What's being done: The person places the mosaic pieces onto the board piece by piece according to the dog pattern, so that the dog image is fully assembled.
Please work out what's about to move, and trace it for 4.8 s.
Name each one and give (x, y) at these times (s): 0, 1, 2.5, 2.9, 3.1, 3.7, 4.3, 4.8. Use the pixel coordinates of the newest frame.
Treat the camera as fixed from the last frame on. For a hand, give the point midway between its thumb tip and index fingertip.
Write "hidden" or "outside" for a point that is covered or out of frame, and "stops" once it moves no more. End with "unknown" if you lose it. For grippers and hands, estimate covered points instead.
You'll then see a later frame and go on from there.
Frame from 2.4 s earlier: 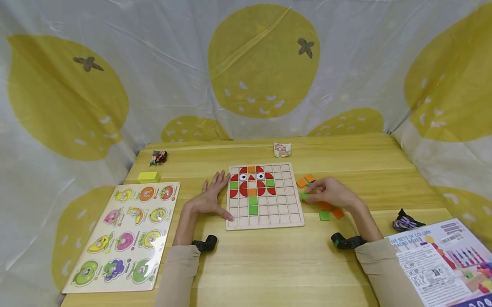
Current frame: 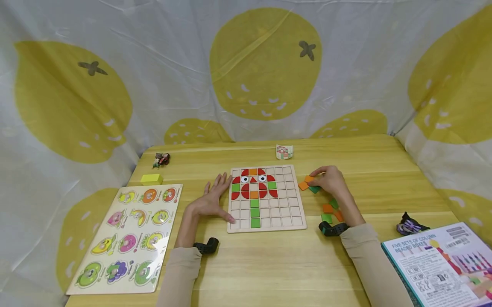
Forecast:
orange square tile: (309, 179) (264, 204) stops
orange square tile: (304, 186) (304, 186) (283, 195) (277, 201) (275, 202) stops
orange square tile: (327, 208) (327, 208) (327, 208) (327, 208) (327, 208) (327, 208) (327, 208) (317, 198)
right hand: (305, 180) (257, 205) (279, 196) (272, 204) (270, 204) (271, 200) (324, 203) (315, 200)

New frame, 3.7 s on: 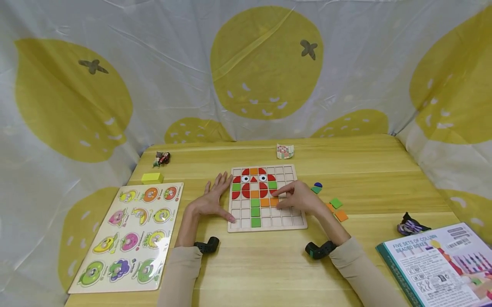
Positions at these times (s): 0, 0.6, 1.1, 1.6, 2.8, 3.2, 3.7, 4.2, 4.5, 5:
orange square tile: (331, 207) (331, 207) (318, 198) (278, 208) (265, 211) stops
orange square tile: (341, 216) (341, 216) (341, 216) (341, 216) (341, 216) (340, 213) (333, 209) (286, 208) (278, 210) (276, 211)
right hand: (272, 200) (324, 203) (316, 199) (277, 208) (309, 199) (337, 216) (329, 212) (282, 211) (272, 212) (271, 212)

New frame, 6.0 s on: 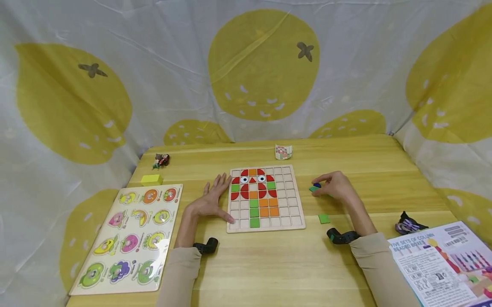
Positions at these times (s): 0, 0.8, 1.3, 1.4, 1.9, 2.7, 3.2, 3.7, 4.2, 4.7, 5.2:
teal quarter-circle tile: (314, 188) (314, 190) (289, 197) (283, 200) stops
blue semicircle tile: (317, 185) (317, 185) (317, 185) (317, 185) (317, 185) (315, 185) (317, 189) (301, 194) (293, 202) stops
right hand: (309, 189) (308, 192) (285, 199) (279, 204) (278, 204) (312, 187) (313, 187) (296, 197) (288, 205) (295, 200) (319, 220)

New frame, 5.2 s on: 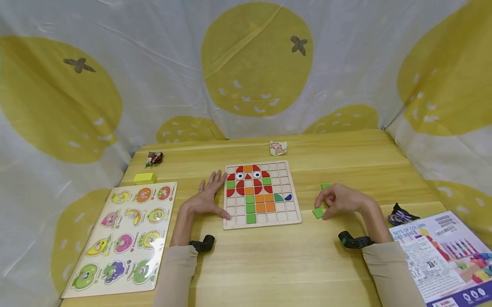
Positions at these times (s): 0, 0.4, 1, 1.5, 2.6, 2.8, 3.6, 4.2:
green square tile: (318, 212) (301, 200) (280, 206) stops
green square tile: (325, 187) (325, 187) (325, 187) hidden (297, 194) (285, 207) (283, 216) (281, 215)
right hand: (315, 214) (298, 203) (277, 207) (307, 185) (291, 198) (281, 210) (281, 217) (278, 218)

